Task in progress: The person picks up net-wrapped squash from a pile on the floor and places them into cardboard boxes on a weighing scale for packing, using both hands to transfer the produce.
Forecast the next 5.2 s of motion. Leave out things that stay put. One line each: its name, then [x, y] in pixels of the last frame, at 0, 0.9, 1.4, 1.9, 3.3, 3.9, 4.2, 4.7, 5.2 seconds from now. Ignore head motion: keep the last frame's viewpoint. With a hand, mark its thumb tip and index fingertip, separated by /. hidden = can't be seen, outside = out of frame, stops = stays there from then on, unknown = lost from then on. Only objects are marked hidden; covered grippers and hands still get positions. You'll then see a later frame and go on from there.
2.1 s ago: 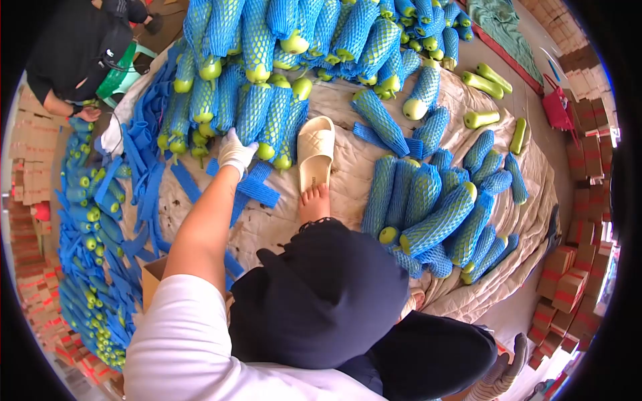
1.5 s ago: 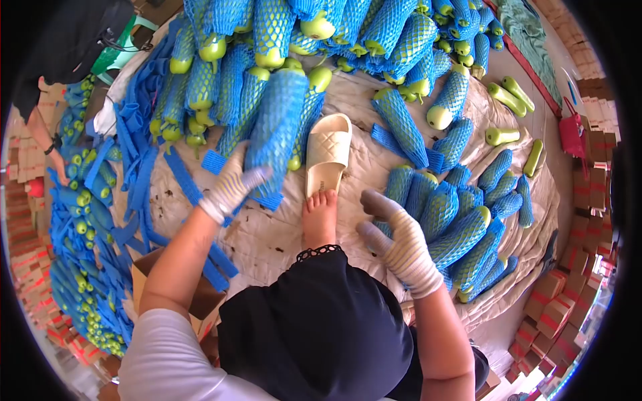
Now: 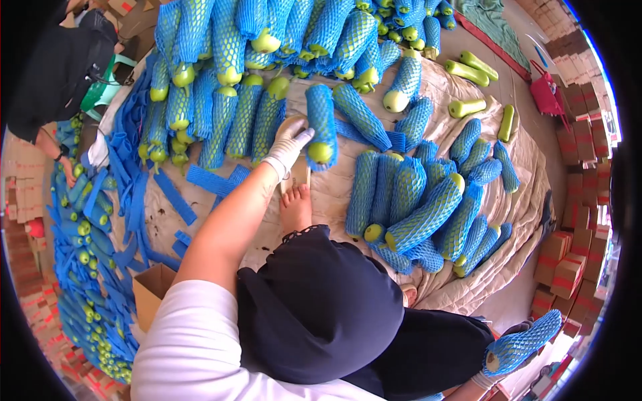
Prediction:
squash in blue net: [522, 343] [528, 358] [503, 386] hidden hidden hidden hidden hidden hidden
squash in blue net: [269, 118] [266, 134] [240, 130] [500, 393] hidden hidden hidden hidden hidden
squash in blue net: [218, 128] [218, 128] [218, 128] [218, 128] [218, 128] [218, 128] [219, 122] [234, 132] [428, 204]
squash in blue net: [244, 117] [244, 117] [244, 117] [244, 117] [244, 117] [244, 117] [244, 117] [244, 117] [263, 106]
left hand: [313, 132]/[309, 119] [252, 131]/[260, 142] [191, 153]/[238, 140] outside/[429, 376] [230, 179]/[218, 153] [237, 182]/[226, 164] [220, 159]/[199, 141] [232, 167]/[245, 157] [275, 132]/[250, 124]
right hand: [532, 348]/[548, 318] [540, 372]/[542, 342] [493, 391]/[504, 389] [473, 366]/[478, 360] [424, 380]/[423, 378] [509, 305]/[500, 279] [482, 285]/[469, 261] [331, 195]/[332, 185] [457, 213]/[431, 195]

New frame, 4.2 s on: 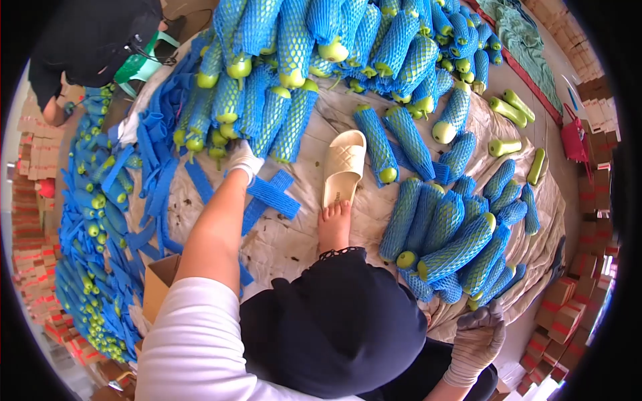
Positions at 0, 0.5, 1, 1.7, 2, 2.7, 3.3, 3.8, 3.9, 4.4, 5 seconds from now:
squash in blue net: [269, 122] [296, 140] [473, 243] hidden outside hidden hidden hidden hidden hidden hidden
squash in blue net: [294, 122] [294, 122] [316, 114] [309, 156] [332, 211] hidden outside hidden hidden hidden hidden
left hand: [263, 161]/[242, 138] [287, 177]/[297, 166] [325, 144]/[299, 130] [352, 152]/[359, 161] [391, 218]/[403, 203] unknown
right hand: [508, 322]/[500, 300] [391, 224]/[387, 212] [497, 256]/[474, 234] unknown

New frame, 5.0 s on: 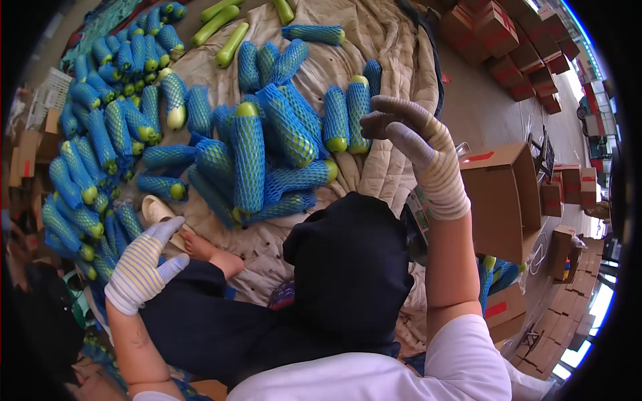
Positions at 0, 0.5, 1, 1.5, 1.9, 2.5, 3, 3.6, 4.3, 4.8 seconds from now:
squash in blue net: [288, 125] [281, 115] [547, 172] [516, 200] hidden hidden hidden hidden hidden hidden
left hand: [185, 262]/[177, 221] [197, 228]/[193, 183] [213, 247]/[204, 196] [203, 219]/[204, 185] [198, 222]/[200, 191] [210, 242]/[211, 206] [225, 283]/[222, 238] [216, 290]/[211, 244] [229, 282]/[230, 240] [192, 289]/[190, 255]
right hand: [391, 130]/[377, 100] [287, 142]/[303, 108] [551, 197]/[544, 177] [529, 206]/[540, 191] [526, 228]/[529, 219] [506, 233]/[509, 229] [503, 234]/[508, 230] [504, 232]/[510, 228] stops

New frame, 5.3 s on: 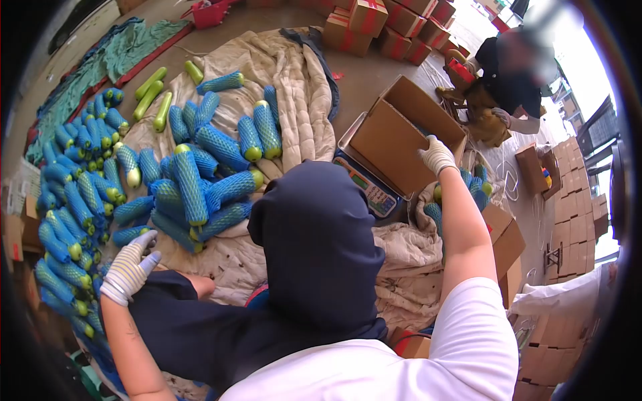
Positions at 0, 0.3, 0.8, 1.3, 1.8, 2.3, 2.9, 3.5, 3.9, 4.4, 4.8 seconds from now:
open cardboard box with red tape: [406, 135] [407, 143] [411, 153] [423, 152] [383, 90] [445, 111] stops
open cardboard box with red tape: [505, 239] [505, 239] [505, 239] [505, 239] [505, 239] [505, 239] [496, 238] [492, 247] [496, 265] [511, 151] [397, 134]
left hand: [156, 257]/[153, 234] [159, 239]/[157, 220] [185, 207]/[185, 193] [188, 193]/[183, 185] [191, 186]/[186, 180] [186, 184]/[189, 174] [204, 173]/[206, 156] [158, 187]/[156, 172] [171, 183]/[170, 169] [186, 172]/[190, 157] [179, 179]/[186, 165]
right hand: [419, 149]/[430, 138] [432, 138]/[447, 121] [417, 138]/[427, 135] [427, 65]/[437, 76] [378, 61]/[384, 62] [404, 129]/[408, 121] [488, 228]/[502, 225] [497, 226]/[508, 215] [500, 259]/[504, 260] [513, 208]/[514, 205] [453, 164]/[451, 162]

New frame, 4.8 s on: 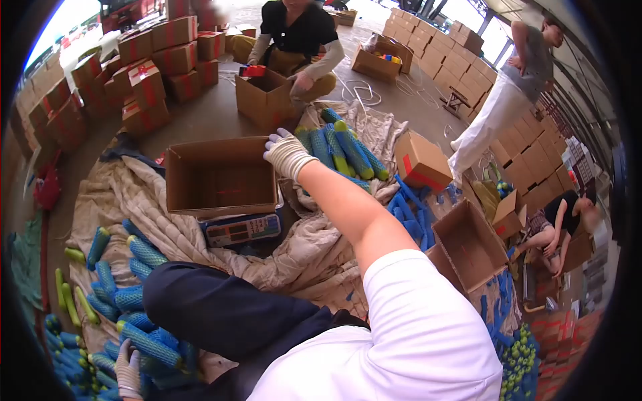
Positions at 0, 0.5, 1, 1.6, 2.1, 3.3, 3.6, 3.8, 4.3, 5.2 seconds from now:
open cardboard box with red tape: [221, 177] [218, 184] [238, 161] [234, 156] stops
left hand: [135, 354]/[129, 341] [146, 328]/[146, 320] [147, 342]/[145, 332] [145, 341]/[142, 331] [143, 343]/[138, 330] [156, 378]/[142, 363] [156, 377]/[142, 360] [155, 377]/[141, 363] [155, 381]/[140, 366] unknown
right hand: [275, 159]/[273, 158] [260, 196]/[257, 182] [257, 186]/[254, 176] [275, 167]/[276, 147] [507, 210]/[504, 212] [120, 360]/[122, 371] [118, 363]/[120, 373] [123, 365]/[123, 374] [121, 357]/[122, 365] [88, 336]/[88, 350]

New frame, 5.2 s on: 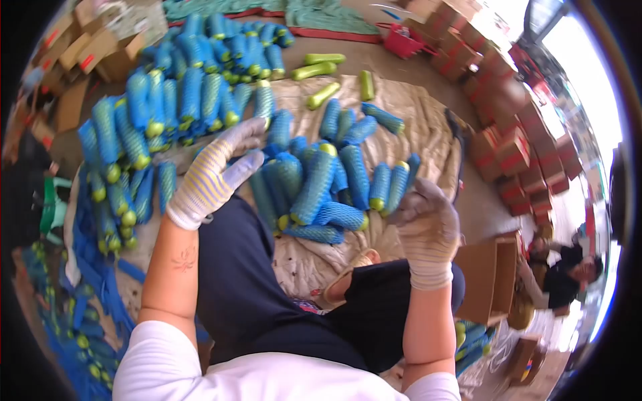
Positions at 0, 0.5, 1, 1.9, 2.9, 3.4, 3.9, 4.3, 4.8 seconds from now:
squash in blue net: [191, 95] [191, 95] [188, 87] [492, 156] hidden hidden hidden hidden hidden
squash in blue net: [211, 98] [211, 98] [211, 98] [212, 105] [337, 181] [429, 195] [401, 168] [379, 142] [384, 184]
squash in blue net: [228, 104] [228, 104] [228, 104] [228, 104] [228, 104] [228, 104] [236, 95] [226, 104] [280, 145]
left hand: [261, 158]/[262, 126] [182, 169]/[177, 168] [198, 106]/[178, 94] [210, 103]/[214, 109] [362, 180]/[334, 161] [387, 169]/[395, 157] [255, 105]/[230, 102] [221, 101]/[227, 103] [240, 116]/[322, 122]
right hand: [452, 201]/[425, 182] [382, 186]/[356, 177] [264, 133]/[260, 139] [501, 157]/[486, 159] [478, 278]/[476, 277] [461, 194]/[423, 186] [422, 161]/[400, 178] [398, 134]/[373, 149] [394, 200]/[399, 166]

